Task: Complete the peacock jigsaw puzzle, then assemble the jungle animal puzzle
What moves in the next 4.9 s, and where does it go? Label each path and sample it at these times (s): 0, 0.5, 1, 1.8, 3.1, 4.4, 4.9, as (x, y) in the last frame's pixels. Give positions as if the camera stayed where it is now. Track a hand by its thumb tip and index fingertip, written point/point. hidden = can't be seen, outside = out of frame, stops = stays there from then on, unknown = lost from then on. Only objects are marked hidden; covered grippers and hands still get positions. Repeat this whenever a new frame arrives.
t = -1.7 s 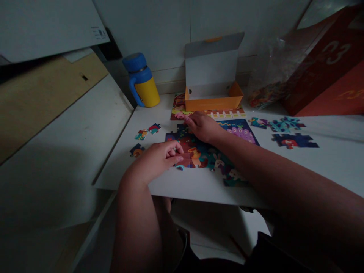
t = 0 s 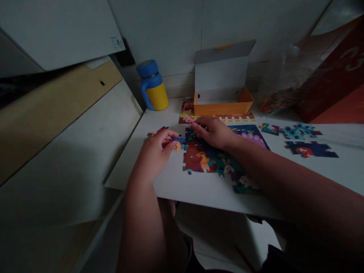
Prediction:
navy puzzle piece with orange beehive: (176, 145) (200, 130) (201, 132) stops
yellow flower puzzle piece: (150, 136) (150, 136) (150, 136) (150, 136) (151, 137) (171, 166) (190, 182)
left hand: (175, 142)/(178, 137) (173, 137)/(174, 133) (169, 143)/(171, 144) (165, 143)/(166, 144) (148, 144)/(154, 136) (173, 175)/(171, 162) (189, 179)/(189, 174)
right hand: (192, 124)/(192, 130) (199, 124)/(197, 122) (202, 127)/(200, 123) (200, 129)/(201, 123) (200, 132)/(200, 128) stops

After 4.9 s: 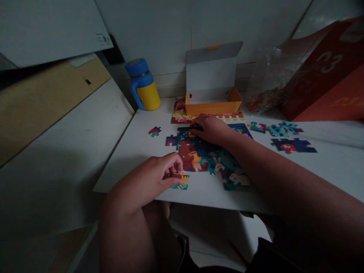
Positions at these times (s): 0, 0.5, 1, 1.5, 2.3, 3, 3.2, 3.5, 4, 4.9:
yellow flower puzzle piece: (181, 182) (200, 181) stops
red and teal puzzle piece: (155, 131) (155, 131) (155, 131) (155, 131) (155, 131) (151, 138) (152, 141) (157, 157) (158, 157) (159, 160)
left hand: (181, 179)/(180, 174) (196, 177)/(197, 173) (201, 187)/(201, 173) (201, 189)/(201, 176) (158, 140)/(161, 132) (146, 143)/(150, 135) (148, 145)/(156, 140) (156, 160)/(158, 157) (161, 163)/(159, 154) (165, 166)/(160, 154)

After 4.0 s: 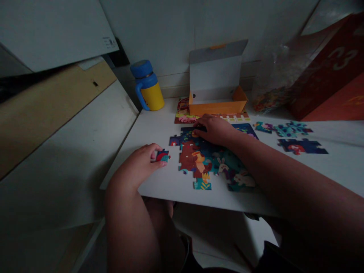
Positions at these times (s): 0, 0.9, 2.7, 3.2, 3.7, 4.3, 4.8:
red and teal puzzle piece: (162, 156) (163, 159) (173, 163) stops
navy puzzle piece with red animal: (292, 146) (292, 146) (292, 146) (294, 142) (296, 144) (300, 145) (209, 152)
left hand: (164, 163)/(162, 153) (169, 166)/(164, 153) (172, 158)/(174, 155) (165, 156)/(165, 154) (165, 156)/(166, 154) (168, 153)/(167, 153) (179, 156)/(180, 157)
right hand: (195, 131)/(195, 127) (195, 131)/(195, 127) (265, 127)/(262, 124) (287, 149)/(289, 143) (287, 149)/(292, 146) (285, 140)/(291, 139) (209, 155)/(205, 143)

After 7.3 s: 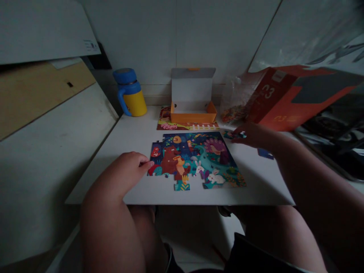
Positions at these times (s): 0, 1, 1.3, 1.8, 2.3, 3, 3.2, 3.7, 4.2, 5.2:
teal and purple puzzle piece: (229, 134) (204, 173) (197, 180) (197, 181) (204, 180) stops
left hand: (152, 162)/(148, 172) (151, 163)/(148, 173) (152, 163)/(148, 172) (152, 163)/(149, 172) (157, 160)/(157, 165) (198, 185)/(199, 181) stops
right hand: (233, 140)/(234, 135) (203, 172)/(205, 170) (198, 178)/(199, 175) (199, 178)/(199, 179) (214, 171)/(211, 167) (234, 176)/(230, 175) (235, 178)/(231, 177) (238, 178)/(236, 176) (246, 171)/(245, 169) (263, 159)/(266, 155)

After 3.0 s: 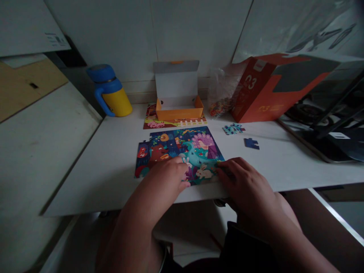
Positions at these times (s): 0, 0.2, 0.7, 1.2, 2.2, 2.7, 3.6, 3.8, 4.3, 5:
dark blue corner puzzle piece: (251, 143) (251, 143) (251, 143) (251, 143) (252, 146) (252, 146) (174, 146) (149, 129) (145, 135) (144, 138)
right hand: (220, 171)/(218, 170) (222, 172)/(219, 171) (224, 172)/(222, 170) (232, 164)/(231, 162) (250, 150)/(252, 146) (250, 151)/(252, 143) (199, 143)/(197, 143) (212, 132)/(211, 134) (233, 122)/(233, 126) (232, 123)/(232, 127)

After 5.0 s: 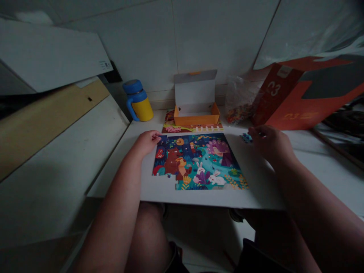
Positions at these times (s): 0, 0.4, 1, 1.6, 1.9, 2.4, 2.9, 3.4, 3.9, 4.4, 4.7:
teal leaf-pattern puzzle piece: hidden hidden (256, 135) (254, 138) (253, 136) (237, 129) (199, 138) (185, 132) (180, 131) (177, 134) (165, 150)
left hand: (161, 139)/(162, 137) (165, 140)/(164, 138) (165, 140)/(163, 139) (165, 140)/(163, 139) (165, 140)/(163, 139) (166, 136)/(164, 137) (193, 139)/(193, 140) (184, 136)/(180, 131) (180, 132)/(175, 134) (176, 133)/(174, 128) (166, 151)/(160, 150)
right hand: (251, 131)/(251, 134) (257, 130)/(256, 134) (243, 139)/(258, 133) (242, 145)/(256, 131) (242, 144)/(251, 130) (241, 136)/(239, 133) (214, 164)/(202, 150) (241, 136)/(244, 133) (242, 144)/(248, 142) (241, 143)/(248, 138) (241, 141)/(248, 138)

